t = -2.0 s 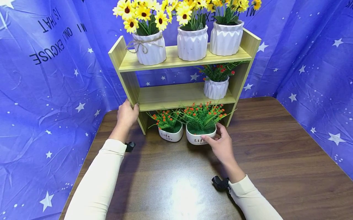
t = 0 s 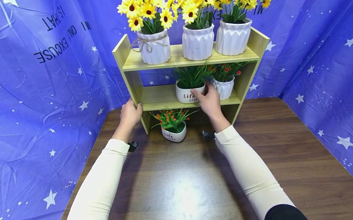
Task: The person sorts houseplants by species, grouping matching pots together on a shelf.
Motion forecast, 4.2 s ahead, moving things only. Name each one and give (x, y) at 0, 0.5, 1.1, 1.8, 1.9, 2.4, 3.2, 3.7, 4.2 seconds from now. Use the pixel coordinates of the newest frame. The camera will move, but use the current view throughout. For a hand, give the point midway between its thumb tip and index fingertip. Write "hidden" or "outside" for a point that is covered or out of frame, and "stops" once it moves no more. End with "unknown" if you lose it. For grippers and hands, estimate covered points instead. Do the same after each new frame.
white Life pot with orange flowers: (174, 130) (174, 130) (174, 130) (173, 129) (172, 128) (173, 129) (171, 124) (163, 104) (157, 99)
right hand: (197, 85) (202, 91) (191, 124) (179, 128) (178, 128) (179, 127) (180, 121) (171, 101) (165, 95)

